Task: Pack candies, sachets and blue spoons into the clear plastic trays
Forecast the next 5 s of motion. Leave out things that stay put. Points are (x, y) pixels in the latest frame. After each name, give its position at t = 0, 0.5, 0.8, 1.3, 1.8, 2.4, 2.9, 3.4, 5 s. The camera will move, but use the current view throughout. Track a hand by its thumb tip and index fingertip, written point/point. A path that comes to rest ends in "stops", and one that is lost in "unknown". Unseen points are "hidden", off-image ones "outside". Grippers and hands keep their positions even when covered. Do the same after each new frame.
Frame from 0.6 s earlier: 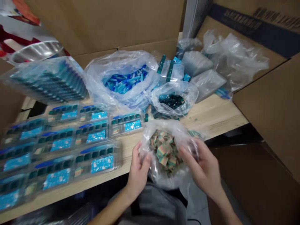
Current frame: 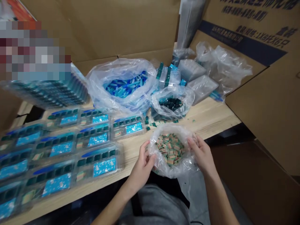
plastic bag of striped candies: (171, 150) (167, 146) (167, 146) (161, 157) (165, 156) (169, 155) (170, 155) (171, 156) (196, 114)
left hand: (157, 152)/(151, 141) (161, 174)/(150, 153) (158, 168)/(151, 153) unknown

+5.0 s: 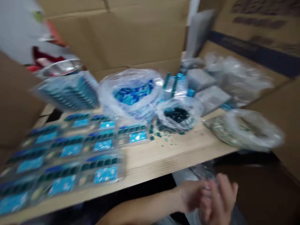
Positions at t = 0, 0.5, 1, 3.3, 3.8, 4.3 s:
clear plastic tray lid: hidden hidden hidden outside outside (55, 202)
right hand: (233, 185)/(232, 166) (190, 165)/(197, 161) (182, 167)/(190, 156) unknown

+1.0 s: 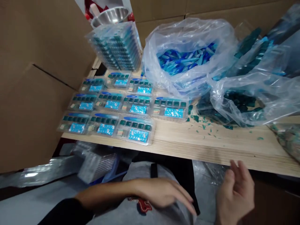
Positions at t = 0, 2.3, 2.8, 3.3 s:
clear plastic tray lid: hidden (99, 157) (89, 159) (109, 144)
left hand: (186, 204)/(198, 214) (97, 162)/(91, 158) (88, 169)/(75, 157) (116, 175)/(96, 135)

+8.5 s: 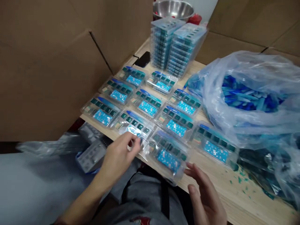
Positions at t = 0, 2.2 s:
clear plastic tray lid: (166, 156) (215, 140)
left hand: (137, 140)/(135, 144) (92, 159)/(91, 160)

